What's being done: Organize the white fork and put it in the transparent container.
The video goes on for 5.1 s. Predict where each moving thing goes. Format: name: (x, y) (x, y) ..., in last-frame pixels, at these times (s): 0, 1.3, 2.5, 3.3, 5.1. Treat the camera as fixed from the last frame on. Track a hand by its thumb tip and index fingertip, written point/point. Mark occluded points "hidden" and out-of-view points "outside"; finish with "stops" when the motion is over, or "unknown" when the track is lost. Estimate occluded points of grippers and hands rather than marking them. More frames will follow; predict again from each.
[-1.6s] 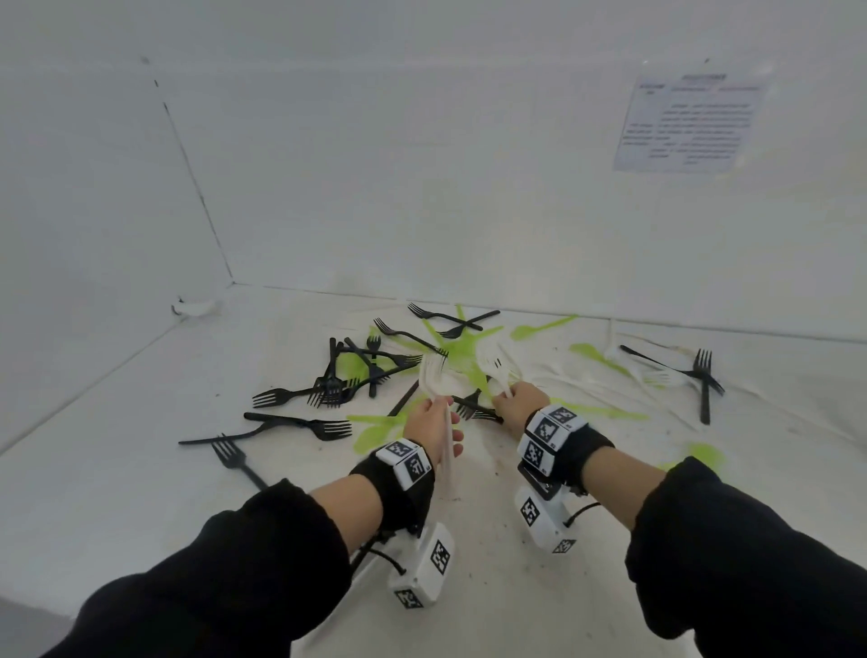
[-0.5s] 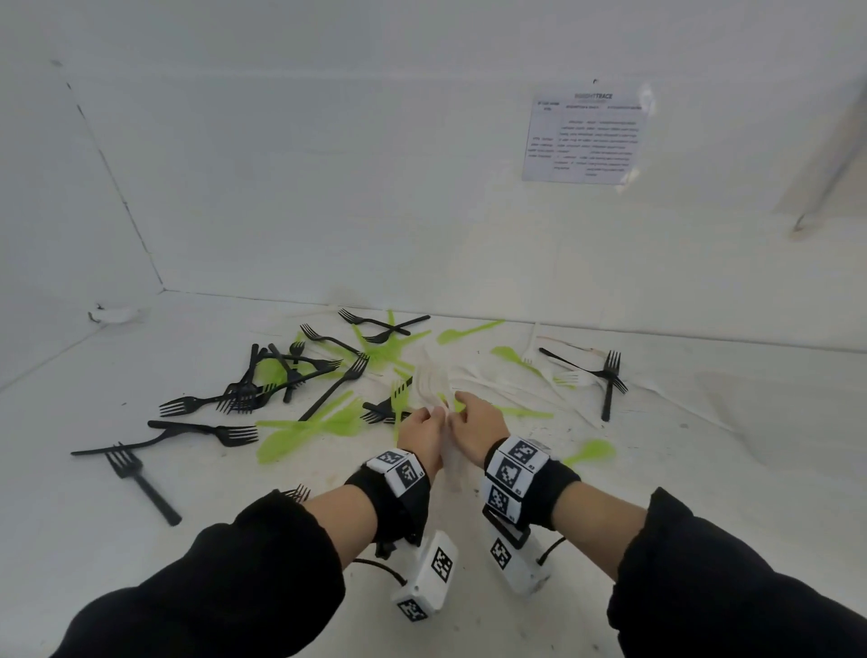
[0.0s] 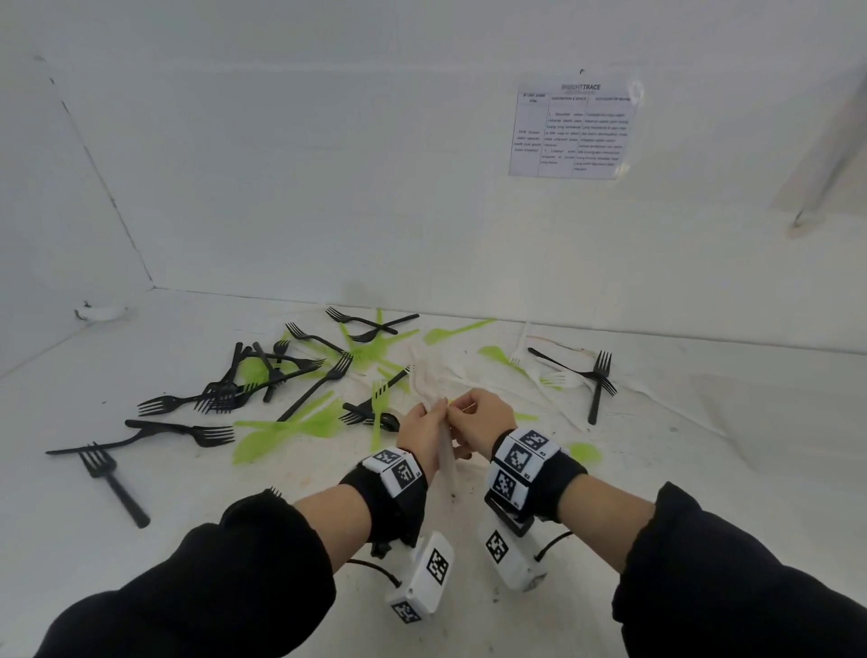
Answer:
bundle of white plastic forks: (439, 421) (405, 421) (416, 422) (419, 424) (413, 416)
left hand: (441, 405)/(449, 411) (411, 398)/(414, 407) (416, 400)/(425, 404) (420, 399)/(428, 405) (423, 404)/(423, 400)
right hand: (446, 405)/(449, 411) (453, 382)/(461, 369) (414, 375)/(423, 389) (416, 381)/(420, 388) (475, 361)/(478, 367)

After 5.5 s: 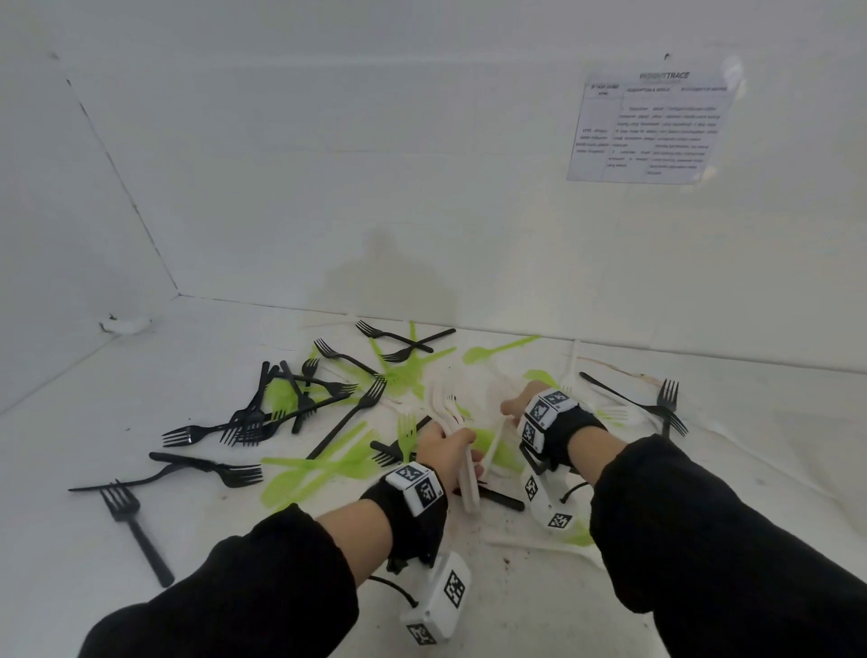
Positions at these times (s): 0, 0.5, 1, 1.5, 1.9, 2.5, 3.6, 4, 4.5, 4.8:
bundle of white plastic forks: (457, 445) (463, 439) (464, 442) (481, 451) (484, 460) (507, 481) (488, 473) (488, 478) (481, 471) (482, 468)
white plastic fork: (504, 412) (505, 390) (514, 394) (513, 426) (515, 437) (539, 462) (524, 455) (513, 457) (507, 454) (503, 453)
left hand: (470, 436)/(468, 433) (473, 432)/(472, 426) (468, 424)/(474, 433) (475, 429)/(492, 434) (477, 434)/(496, 442) (491, 453)/(516, 463) (483, 453)/(502, 455) (487, 455)/(500, 453) (490, 453)/(497, 452) (488, 443)/(491, 445)
right hand: (499, 409)/(509, 412) (504, 395)/(518, 406) (494, 409)/(507, 409) (476, 437)/(500, 449) (486, 451)/(501, 458) (509, 476)/(525, 491) (517, 464)/(512, 450) (497, 460)/(498, 443) (500, 452)/(502, 436) (501, 447)/(501, 432)

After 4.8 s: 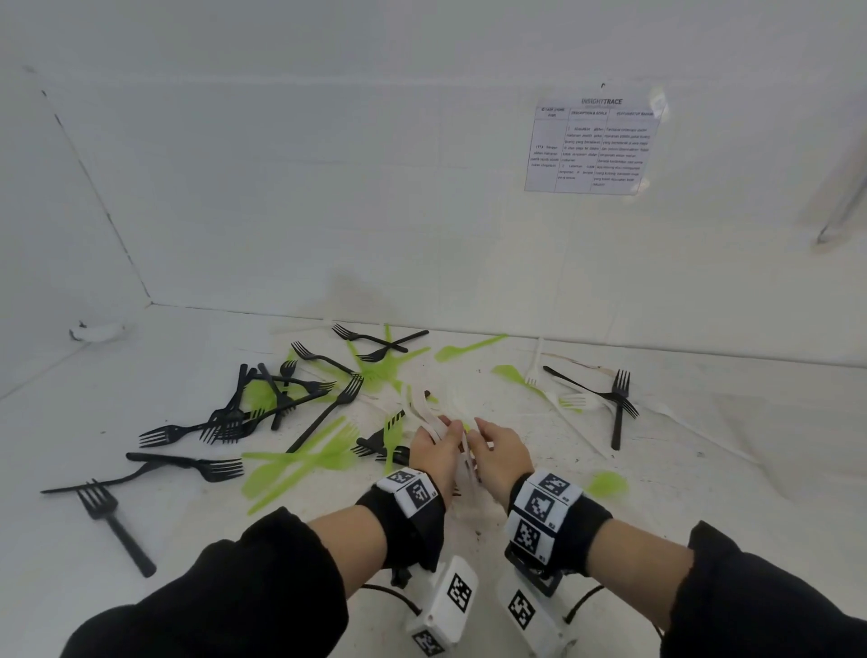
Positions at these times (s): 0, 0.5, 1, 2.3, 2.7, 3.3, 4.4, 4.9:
bundle of white plastic forks: (454, 450) (456, 459) (465, 453) (497, 461) (495, 464) (493, 467) (480, 450) (475, 445)
white plastic fork: (577, 429) (577, 429) (577, 429) (577, 429) (577, 429) (577, 429) (502, 417) (491, 416)
white plastic fork: (591, 404) (591, 404) (591, 404) (589, 392) (582, 375) (563, 385) (506, 415) (494, 416)
left hand: (459, 426)/(462, 428) (443, 428)/(465, 433) (467, 426)/(478, 426) (500, 424)/(504, 435) (500, 427)/(504, 438) (498, 429)/(500, 443) (478, 414)/(482, 420) (477, 413)/(475, 424)
right hand: (470, 429)/(470, 417) (471, 438)/(459, 431) (460, 448)/(474, 442) (569, 353)/(573, 362) (574, 331)/(568, 347) (564, 388)/(564, 384) (484, 426)/(484, 432) (479, 418)/(492, 434)

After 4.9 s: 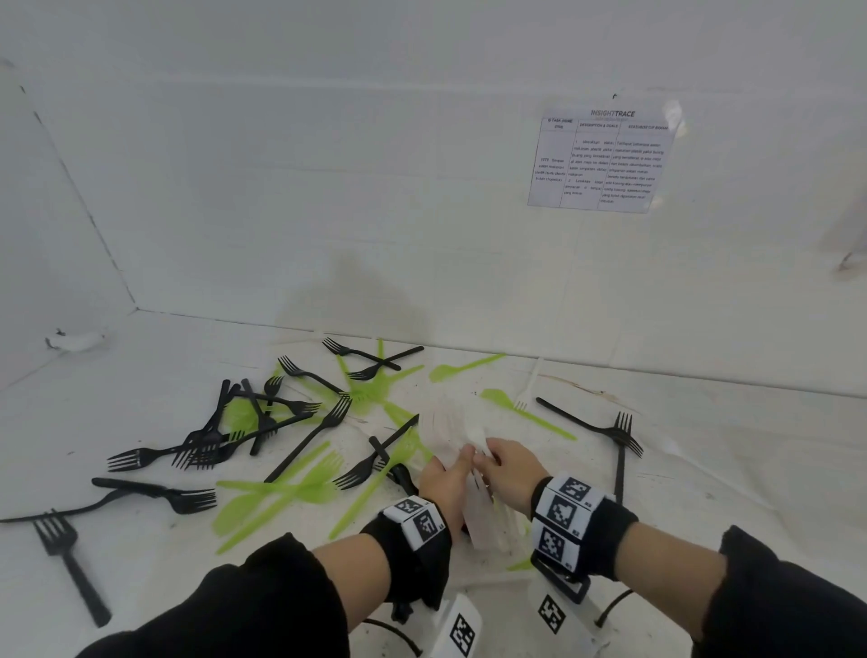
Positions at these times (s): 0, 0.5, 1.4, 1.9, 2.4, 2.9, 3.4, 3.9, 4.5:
bundle of white plastic forks: (466, 482) (467, 489) (467, 491) (473, 494) (468, 484) (451, 472) (442, 476) (353, 474) (211, 453)
white plastic fork: (530, 381) (530, 381) (530, 381) (530, 381) (530, 381) (519, 367) (509, 353) (368, 477) hidden
left hand: (470, 446)/(467, 456) (460, 448)/(466, 454) (465, 456)/(469, 458) (469, 454)/(469, 464) (471, 449)/(466, 446) (466, 448)/(458, 444) (453, 445)/(446, 441) (367, 451)/(370, 444) (227, 428)/(234, 419)
right hand: (472, 452)/(485, 472) (480, 451)/(479, 465) (472, 464)/(475, 451) (479, 461)/(474, 460) (464, 456)/(464, 448) (542, 387)/(521, 356) (514, 363)/(518, 361) (353, 445)/(360, 442) (214, 405)/(216, 423)

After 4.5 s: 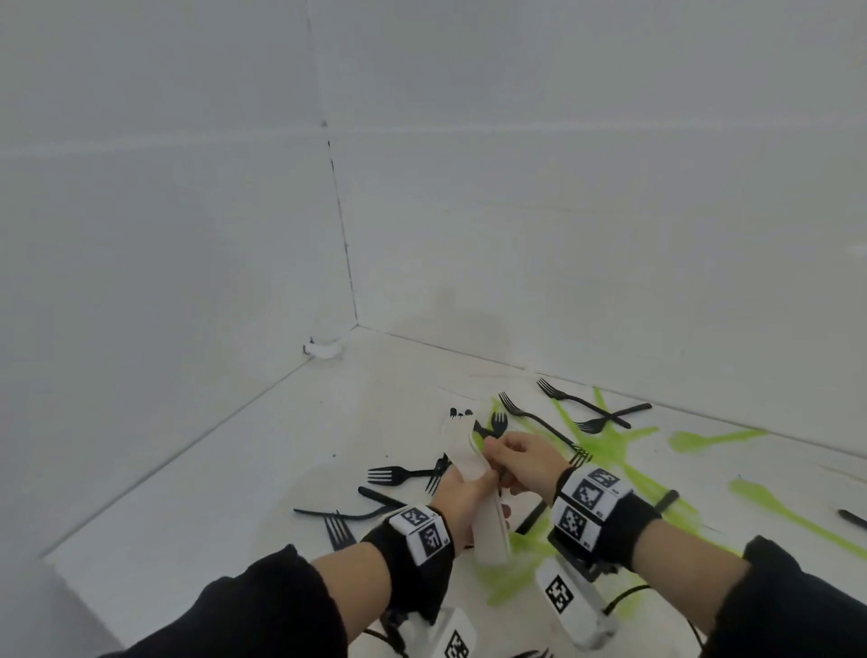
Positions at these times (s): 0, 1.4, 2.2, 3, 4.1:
bundle of white plastic forks: (480, 491) (477, 461) (480, 461) (531, 484) (536, 493)
white plastic fork: hidden (562, 431) (621, 431) (560, 500) (561, 468)
left hand: (497, 468)/(497, 459) (492, 449)/(486, 447) (495, 449)/(489, 447) (549, 467)/(552, 467) (539, 473)/(543, 471)
right hand: (482, 441)/(486, 461) (556, 441)/(556, 434) (629, 450)/(630, 445) (573, 484)/(554, 478) (539, 467)/(556, 479)

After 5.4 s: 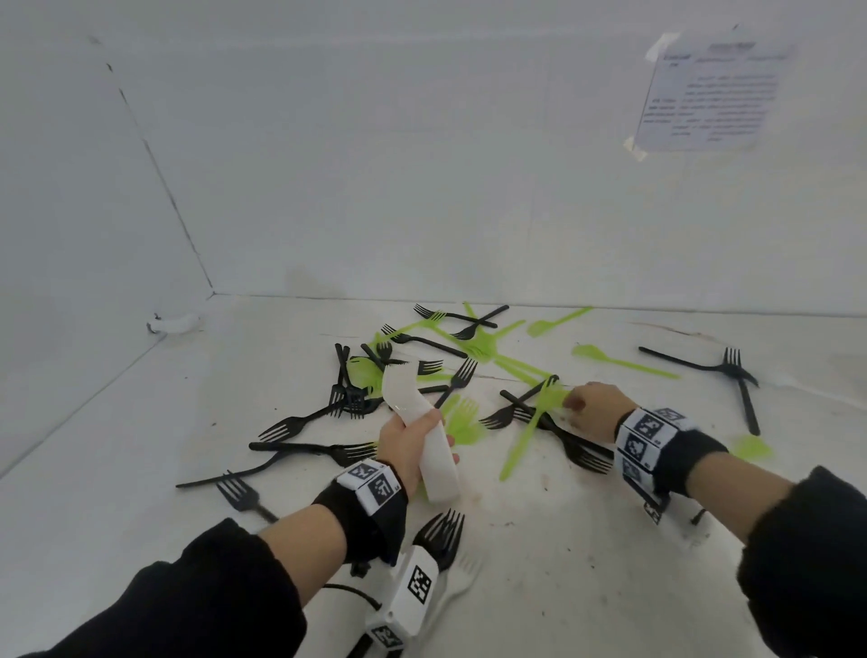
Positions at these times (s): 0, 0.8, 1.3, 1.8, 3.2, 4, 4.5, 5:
bundle of white plastic forks: (425, 434) (461, 458) (430, 496) (375, 522) (668, 468) (694, 483) (824, 490) outside
white plastic fork: (569, 410) (544, 399) (461, 488) hidden hidden hidden hidden hidden
white plastic fork: hidden hidden (699, 498) (699, 498) hidden (699, 432) (844, 442) hidden
left hand: (438, 413)/(436, 415) (476, 437)/(473, 442) (453, 470)/(440, 467) (404, 501)/(387, 499) (695, 461)/(679, 450) (737, 470)/(689, 438) (859, 502)/(800, 453) outside
right hand: (573, 412)/(569, 400) (535, 389)/(531, 399) (462, 492)/(457, 475) (454, 511)/(481, 481) (732, 449)/(733, 427) (707, 447)/(697, 438) (837, 442)/(821, 431) outside

